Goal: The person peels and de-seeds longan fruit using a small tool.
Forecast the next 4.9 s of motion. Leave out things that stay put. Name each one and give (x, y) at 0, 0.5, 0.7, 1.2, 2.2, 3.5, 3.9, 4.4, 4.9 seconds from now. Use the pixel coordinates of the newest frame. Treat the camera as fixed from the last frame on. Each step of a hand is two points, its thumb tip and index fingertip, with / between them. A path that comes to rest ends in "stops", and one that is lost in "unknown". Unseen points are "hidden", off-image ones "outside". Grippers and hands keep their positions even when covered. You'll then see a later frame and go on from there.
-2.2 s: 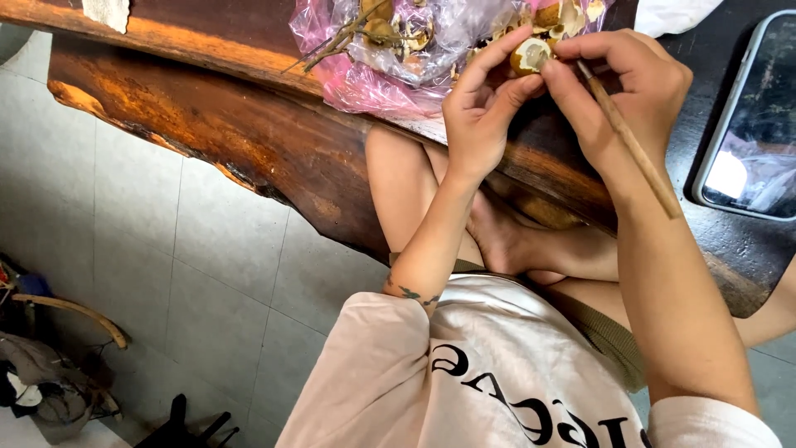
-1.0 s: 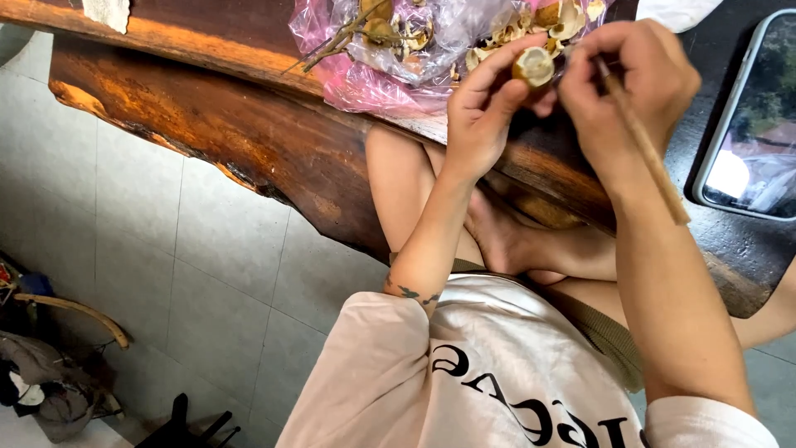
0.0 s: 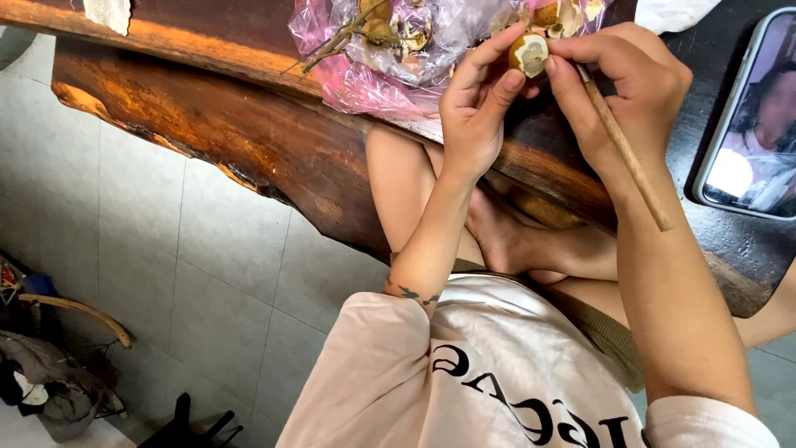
wooden-handled pitting tool with metal tip: (622, 146) (644, 133) (659, 122) (694, 92) (612, 155) (607, 139) (628, 151) (658, 144) (636, 134)
left hand: (516, 76)/(515, 38) (528, 77)/(530, 41) (524, 75)/(529, 40) (539, 79)/(528, 35) (522, 79)/(512, 33) (512, 74)/(515, 39) (494, 72)/(518, 38) (490, 70)/(526, 43) (531, 86)/(515, 38)
right hand: (565, 63)/(561, 52) (580, 69)/(579, 67) (579, 71)/(577, 70) (574, 67)/(578, 67) (568, 69)/(567, 57) (532, 85)/(568, 38) (563, 73)/(560, 56) (571, 77)/(570, 70) (538, 78)/(554, 54)

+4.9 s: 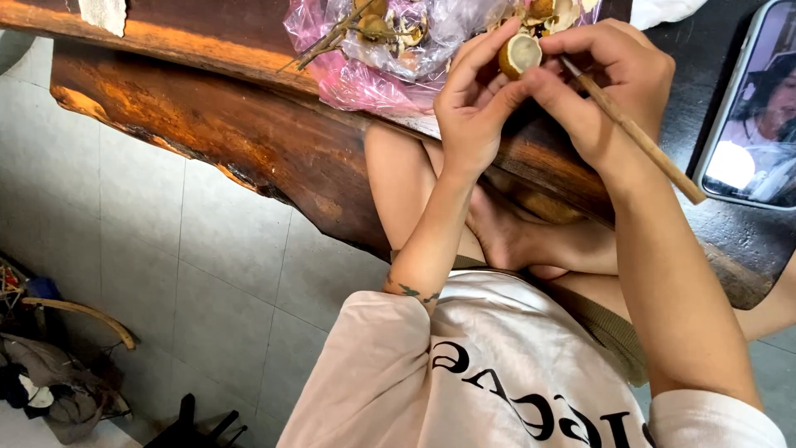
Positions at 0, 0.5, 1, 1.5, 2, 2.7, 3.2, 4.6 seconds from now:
longan fruit: (520, 56) (520, 55) (534, 71) (547, 87) (538, 102) (529, 52) (525, 54) (512, 53)
wooden-handled pitting tool with metal tip: (632, 129) (645, 135) (695, 96) (711, 101) (753, 104) (617, 134) (623, 139) (586, 158)
left hand: (527, 82)/(509, 35) (529, 82)/(508, 38) (530, 96)/(534, 47) (521, 102)/(537, 66) (509, 88)/(545, 85) (525, 80)/(513, 39) (529, 81)/(515, 42) (512, 74)/(496, 47)
right hand: (532, 75)/(548, 50) (553, 59)/(551, 53) (575, 40)/(580, 45) (605, 37)/(605, 44) (688, 12)/(695, 16) (549, 78)/(560, 42) (551, 79)/(563, 59) (539, 80)/(547, 74)

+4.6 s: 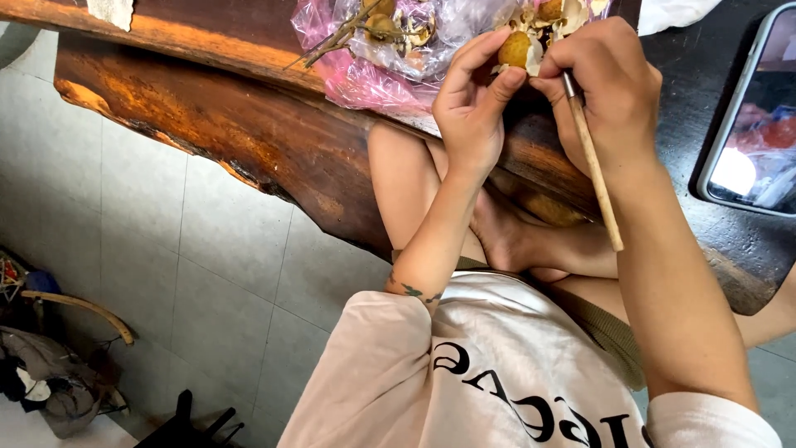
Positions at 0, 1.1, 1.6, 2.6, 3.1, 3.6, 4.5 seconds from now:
longan fruit: (519, 51) (520, 54) (521, 52) (517, 48) (533, 54) (534, 59) (527, 52)
wooden-handled pitting tool with metal tip: (592, 158) (608, 138) (625, 144) (617, 135) (629, 140) (694, 118) (638, 120)
left hand: (518, 73)/(502, 45) (502, 73)/(499, 48) (528, 79)/(509, 36) (519, 76)/(503, 31) (530, 84)/(517, 41) (521, 83)/(524, 42) (508, 70)/(518, 23)
right hand: (546, 79)/(555, 73) (529, 83)/(557, 56) (550, 74)/(554, 70) (561, 59)/(557, 46) (567, 66)/(566, 56) (573, 78)/(569, 76) (594, 57)/(581, 29)

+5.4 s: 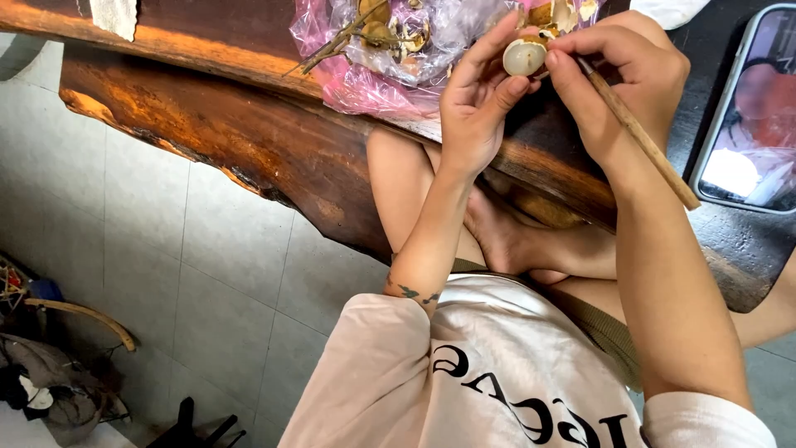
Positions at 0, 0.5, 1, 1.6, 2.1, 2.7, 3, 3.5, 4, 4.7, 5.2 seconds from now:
longan fruit: (525, 56) (534, 63) (529, 64) (524, 60) (530, 72) (534, 81) (534, 89) (502, 101) (529, 60) (518, 60) (518, 63)
wooden-handled pitting tool with metal tip: (636, 131) (635, 139) (682, 118) (657, 115) (635, 144) (659, 128) (653, 132) (695, 113) (636, 106) (663, 117) (648, 115)
left hand: (521, 81)/(508, 28) (527, 83)/(526, 46) (508, 78)/(525, 44) (502, 72)/(516, 29) (541, 110)/(511, 43) (538, 106)/(523, 49) (520, 104)/(531, 69) (482, 94)/(536, 50) (514, 84)/(517, 36) (503, 79)/(514, 37) (502, 78)/(516, 39)
right hand: (564, 63)/(566, 53) (575, 71)/(574, 64) (570, 74)/(571, 72) (564, 69)/(563, 46) (568, 67)/(567, 63) (582, 57)/(580, 56) (589, 51)/(590, 48) (631, 33)/(632, 31) (600, 41)/(604, 22) (566, 71)/(597, 72) (557, 80)/(580, 81)

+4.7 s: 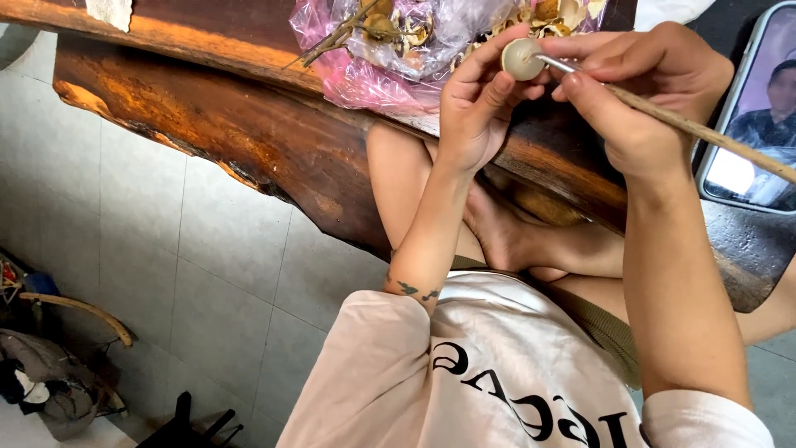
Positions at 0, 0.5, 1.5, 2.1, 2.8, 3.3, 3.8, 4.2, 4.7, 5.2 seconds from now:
wooden-handled pitting tool with metal tip: (669, 118) (653, 116) (638, 128) (661, 122) (639, 134) (653, 121) (648, 121) (672, 112) (646, 120) (637, 126)
left hand: (506, 77)/(518, 36) (506, 77)/(520, 37) (504, 73)/(517, 38) (503, 75)/(523, 34) (509, 76)/(525, 40) (496, 68)/(533, 46) (515, 82)/(522, 37) (516, 86)/(529, 41) (524, 83)/(511, 26) (519, 86)/(521, 43)
right hand: (571, 71)/(603, 72) (562, 79)/(585, 81) (556, 75)/(580, 94) (565, 71)/(600, 81) (558, 84)/(581, 97) (554, 86)/(578, 86) (554, 82)/(578, 82) (562, 78)/(596, 83) (556, 73)/(586, 84) (551, 86)/(574, 93)

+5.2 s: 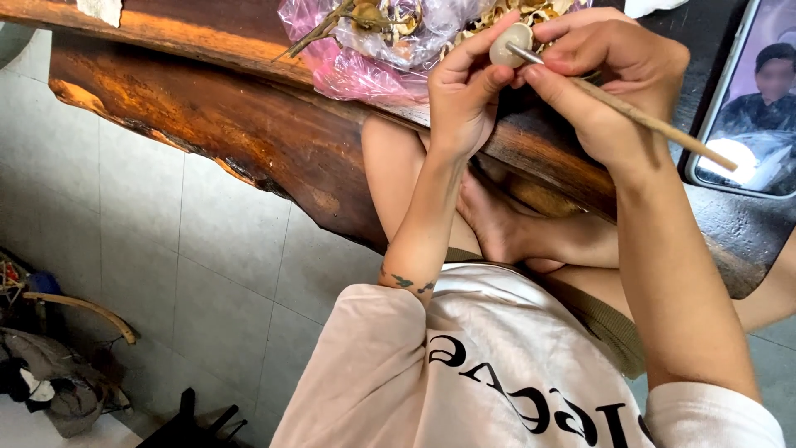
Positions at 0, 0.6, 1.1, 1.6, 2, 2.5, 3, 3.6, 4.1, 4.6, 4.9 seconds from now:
longan fruit: (511, 46) (510, 44) (512, 38) (514, 40) (517, 40) (520, 41) (510, 36) (507, 39) (507, 38) (512, 38) (518, 28)
wooden-handled pitting tool with metal tip: (622, 107) (626, 98) (614, 106) (598, 122) (616, 112) (625, 115) (592, 121) (607, 119) (586, 124) (593, 120) (591, 116)
left hand: (504, 72)/(506, 28) (499, 64)/(509, 15) (513, 60)/(500, 23) (503, 61)/(508, 24) (505, 60)/(510, 23) (508, 58)/(515, 20) (485, 48)/(503, 17) (479, 48)/(503, 20) (486, 50)/(503, 19) (487, 49)/(507, 20) (512, 58)/(498, 9)
right hand: (534, 70)/(556, 76) (537, 67)/(561, 64) (543, 49)/(560, 63) (538, 69)/(556, 83) (537, 52)/(563, 61) (559, 48)/(569, 68) (541, 63)/(558, 76) (535, 61)/(559, 78) (530, 61)/(554, 86) (537, 65)/(553, 82) (537, 51)/(556, 68)

